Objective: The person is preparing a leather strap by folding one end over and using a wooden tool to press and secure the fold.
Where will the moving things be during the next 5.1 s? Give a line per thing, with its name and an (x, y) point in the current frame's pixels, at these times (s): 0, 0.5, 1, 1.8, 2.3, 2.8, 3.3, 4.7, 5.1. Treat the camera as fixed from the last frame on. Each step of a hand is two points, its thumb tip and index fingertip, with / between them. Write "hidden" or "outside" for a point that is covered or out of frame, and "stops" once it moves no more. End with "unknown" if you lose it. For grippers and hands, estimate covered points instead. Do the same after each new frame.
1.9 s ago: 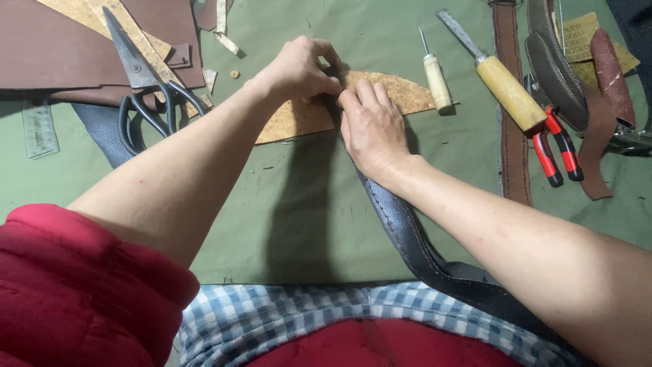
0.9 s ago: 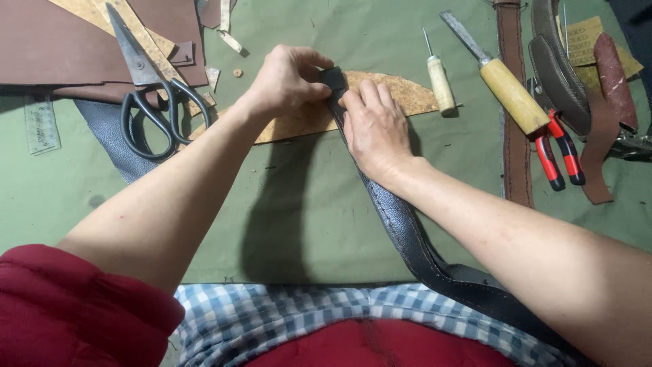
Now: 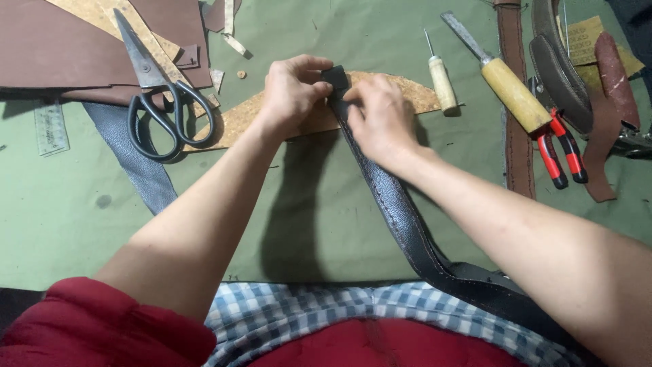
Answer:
left hand: (327, 87)/(332, 68) (329, 88)/(331, 67) (325, 82)/(327, 62) (327, 86)/(331, 68) (334, 89)/(333, 69) (334, 92)/(337, 65) (335, 91)/(339, 67) (330, 71)/(337, 71) (324, 69)/(333, 68)
right hand: (351, 108)/(350, 101) (349, 103)/(356, 105) (349, 101)/(355, 98) (342, 87)/(345, 80) (343, 88)/(346, 84) (345, 90)/(345, 82) (344, 88)/(344, 81) (339, 85)/(344, 82) (343, 101)/(352, 103)

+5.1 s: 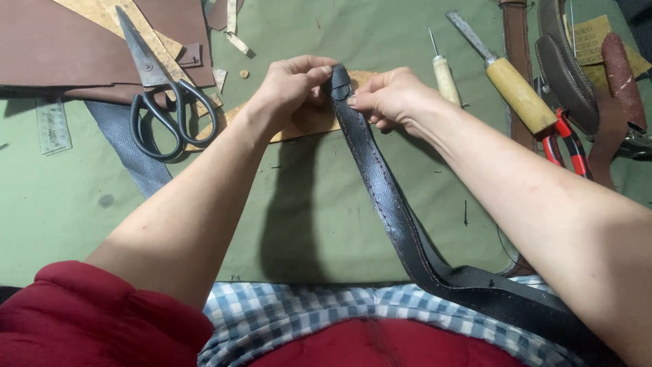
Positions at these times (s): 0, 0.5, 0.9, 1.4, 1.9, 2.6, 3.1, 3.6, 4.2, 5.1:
left hand: (328, 69)/(337, 68) (331, 71)/(338, 72) (333, 82)/(342, 71) (334, 80)/(330, 54) (339, 92)/(332, 71) (344, 94)/(334, 65) (338, 66)/(340, 82) (340, 68)/(348, 68) (344, 89)/(335, 70) (348, 75)/(342, 83)

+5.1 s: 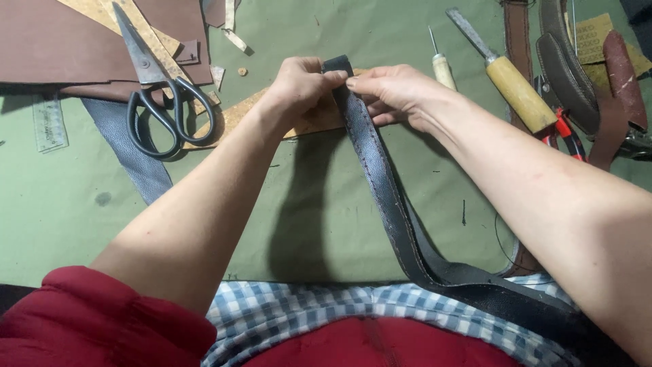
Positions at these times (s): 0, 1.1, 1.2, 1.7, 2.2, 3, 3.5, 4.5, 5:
left hand: (347, 73)/(341, 80) (349, 73)/(337, 78) (342, 76)/(334, 72) (345, 77)/(338, 90) (336, 82)/(340, 90) (342, 85)/(339, 93) (331, 59)/(332, 65) (331, 68)/(331, 73) (332, 71)/(329, 81)

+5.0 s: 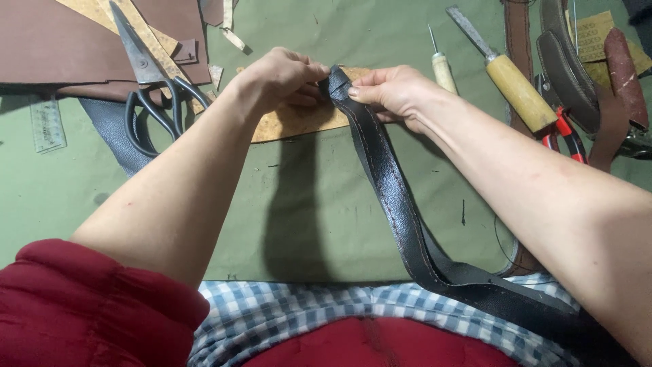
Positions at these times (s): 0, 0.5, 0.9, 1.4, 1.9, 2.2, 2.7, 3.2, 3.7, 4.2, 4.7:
left hand: (331, 71)/(328, 81) (334, 68)/(329, 74) (334, 73)/(330, 79) (338, 70)/(332, 74) (337, 71)/(330, 76) (336, 72)/(332, 74) (322, 75)/(320, 72) (329, 110)/(338, 104) (330, 118)/(340, 105) stops
right hand: (347, 93)/(354, 88) (348, 93)/(358, 88) (349, 93)/(360, 87) (364, 97)/(361, 91) (359, 106)/(346, 95) (361, 105)/(348, 96) (368, 109)/(348, 96) (372, 110)/(352, 101) (372, 112)/(351, 102) (439, 72)/(422, 59) (460, 91)/(466, 72)

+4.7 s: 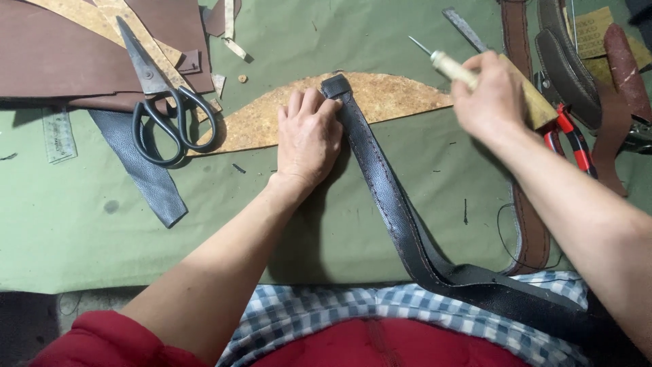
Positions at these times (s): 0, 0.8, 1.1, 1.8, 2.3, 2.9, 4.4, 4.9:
awl with pale wooden handle: (452, 68) (358, 55) (356, 57) (353, 47) (355, 49) (352, 49) (347, 44) (344, 44)
left hand: (331, 124)/(335, 110) (331, 123)/(332, 112) (332, 123)/(332, 112) (328, 120)/(334, 109) (330, 123)/(336, 110) (330, 124)/(335, 108) (328, 126)/(335, 107) (336, 94)/(329, 90)
right hand: (458, 92)/(464, 72) (348, 29)/(360, 40) (347, 33)/(357, 44) (341, 48)/(343, 44) (340, 39)/(348, 44) (340, 34)/(350, 40) (343, 45)/(340, 41) (343, 48)/(336, 42)

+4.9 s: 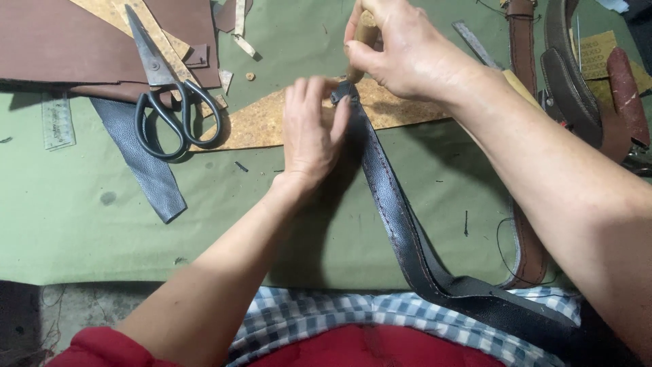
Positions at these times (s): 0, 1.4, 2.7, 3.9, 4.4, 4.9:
awl with pale wooden handle: (361, 49) (345, 44) (353, 45) (343, 46) (347, 44) (356, 46)
chisel with thick wooden handle: (515, 84) (529, 110) hidden (517, 84) stops
left hand: (347, 98)/(340, 94) (356, 54)/(340, 47) (357, 54)/(348, 59) (352, 59)/(337, 55) (357, 56)/(337, 58) (367, 56)/(351, 58)
right hand: (360, 53)/(353, 47) (468, 59)/(469, 42) (464, 55)/(476, 36) (607, 77)/(607, 74) (593, 123)/(624, 110) (573, 121)/(592, 128)

